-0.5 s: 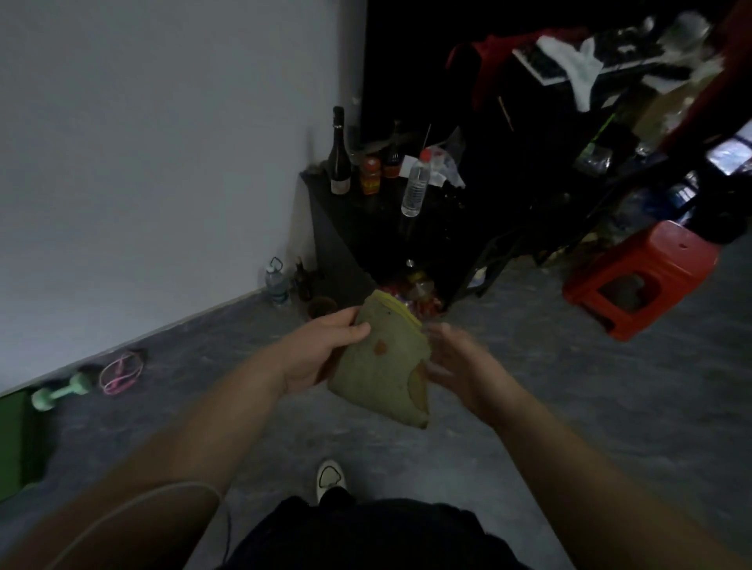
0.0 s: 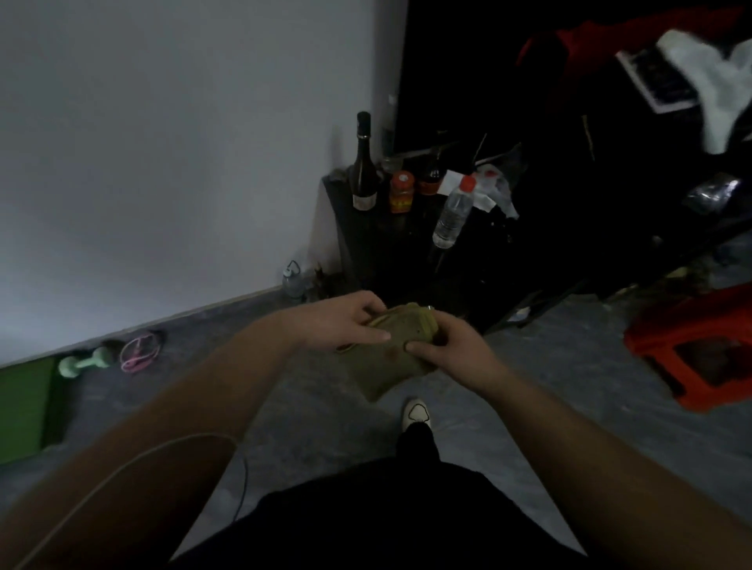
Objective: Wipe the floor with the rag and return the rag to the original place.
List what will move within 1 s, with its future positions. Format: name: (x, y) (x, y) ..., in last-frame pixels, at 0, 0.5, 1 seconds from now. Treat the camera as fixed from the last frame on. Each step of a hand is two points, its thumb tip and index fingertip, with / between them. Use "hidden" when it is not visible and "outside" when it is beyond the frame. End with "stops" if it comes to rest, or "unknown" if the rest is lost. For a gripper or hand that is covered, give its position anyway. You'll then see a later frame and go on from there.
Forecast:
folded olive-green rag: (389, 350) (414, 305) (402, 305)
left hand: (394, 333)/(391, 315) (391, 300)/(390, 294) (380, 301)/(370, 287)
right hand: (404, 347)/(407, 321) (424, 285)/(423, 284) (421, 298)/(420, 298)

